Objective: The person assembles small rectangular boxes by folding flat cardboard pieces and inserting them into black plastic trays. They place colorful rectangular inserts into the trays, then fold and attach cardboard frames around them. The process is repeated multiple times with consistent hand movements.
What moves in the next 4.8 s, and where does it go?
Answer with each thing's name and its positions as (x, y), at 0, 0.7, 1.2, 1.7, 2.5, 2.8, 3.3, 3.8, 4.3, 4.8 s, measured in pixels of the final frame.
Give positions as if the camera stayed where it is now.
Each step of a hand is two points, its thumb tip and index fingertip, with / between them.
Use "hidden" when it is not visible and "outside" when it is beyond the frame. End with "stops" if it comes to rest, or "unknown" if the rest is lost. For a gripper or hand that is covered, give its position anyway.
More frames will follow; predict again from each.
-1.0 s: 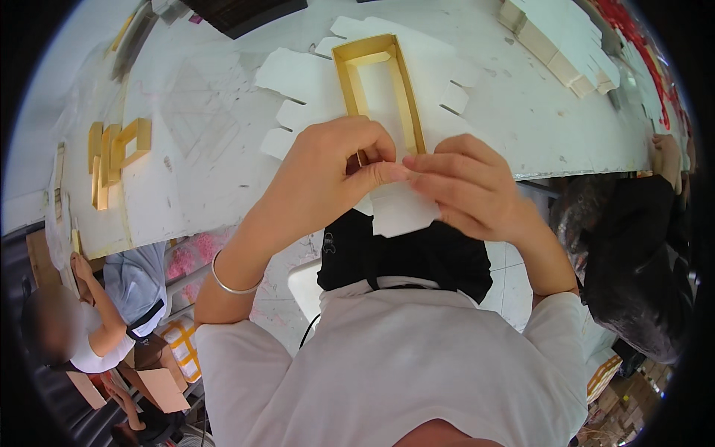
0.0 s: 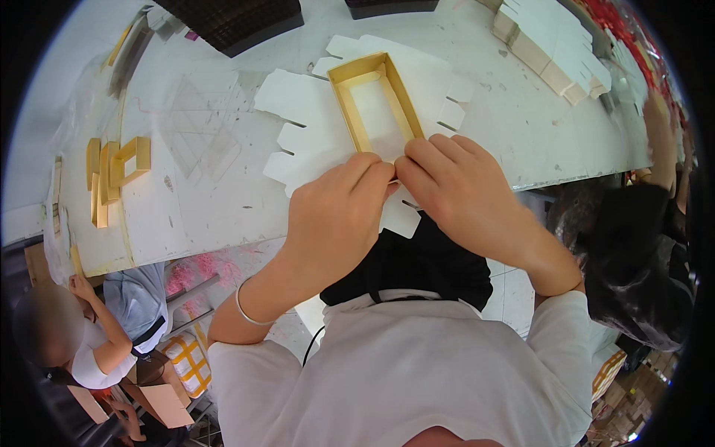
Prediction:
gold cardboard box: (378, 114) (375, 127) (391, 129) (422, 124) (414, 115) (436, 147) (449, 165) (426, 153) (430, 157) (424, 151)
black plastic tray: hidden outside outside outside outside (440, 124) (458, 136) (471, 123) (434, 146) (424, 143)
left hand: (384, 182)/(380, 178) (359, 79)/(361, 69) (354, 123)/(370, 81) (375, 160)/(385, 96) (388, 164)/(359, 64) (400, 174)/(398, 85) (383, 178)/(395, 94) (396, 184)/(394, 72) (393, 186)/(410, 98) (387, 180)/(397, 106)
right hand: (420, 188)/(416, 176) (406, 184)/(407, 177) (431, 188)/(439, 171) (452, 168)/(441, 101) outside (458, 70)/(453, 68) (518, 186)/(489, 147) (520, 180)/(498, 131) (492, 199)/(465, 150) (494, 190)/(478, 149)

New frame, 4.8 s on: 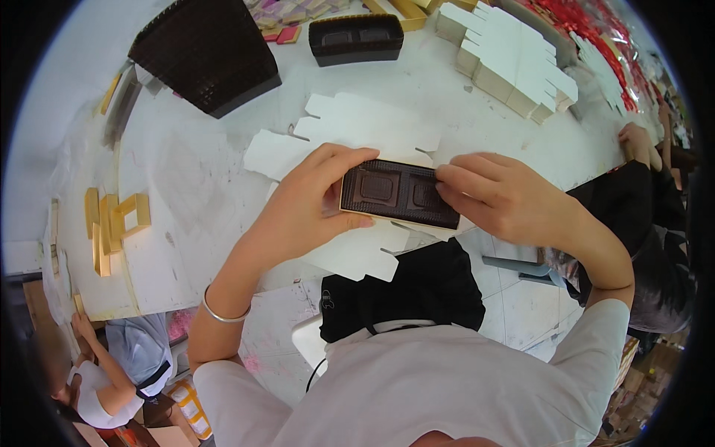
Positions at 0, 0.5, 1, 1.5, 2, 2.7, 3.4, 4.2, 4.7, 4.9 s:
gold cardboard box: (400, 199) (439, 96) (415, 69) stops
black plastic tray: (400, 191) (440, 85) (415, 61) stops
white and gold cardboard box blank: (352, 184) (356, 178) (351, 169) (351, 173) (358, 187) (357, 165) (366, 205) (358, 214) (352, 203) (363, 206)
stack of flat white cardboard blanks: (352, 189) (356, 183) (351, 175) (351, 179) stops
left hand: (370, 227)/(373, 158) (348, 231)/(334, 141) (379, 258)/(355, 193) (337, 261)/(330, 234) (340, 220)/(328, 200) (337, 188)/(325, 168) (359, 166)/(366, 147) (353, 194)/(366, 172) (323, 219)/(351, 185) (341, 247)/(351, 226)
right hand: (470, 223)/(452, 188) (474, 121)/(465, 92) (421, 241)/(401, 205) (415, 229)/(412, 209) (406, 211)/(395, 199) (382, 173)/(387, 174) (412, 256)/(409, 252) (387, 235)/(383, 233) (391, 247)/(388, 236) (390, 255)/(395, 238)

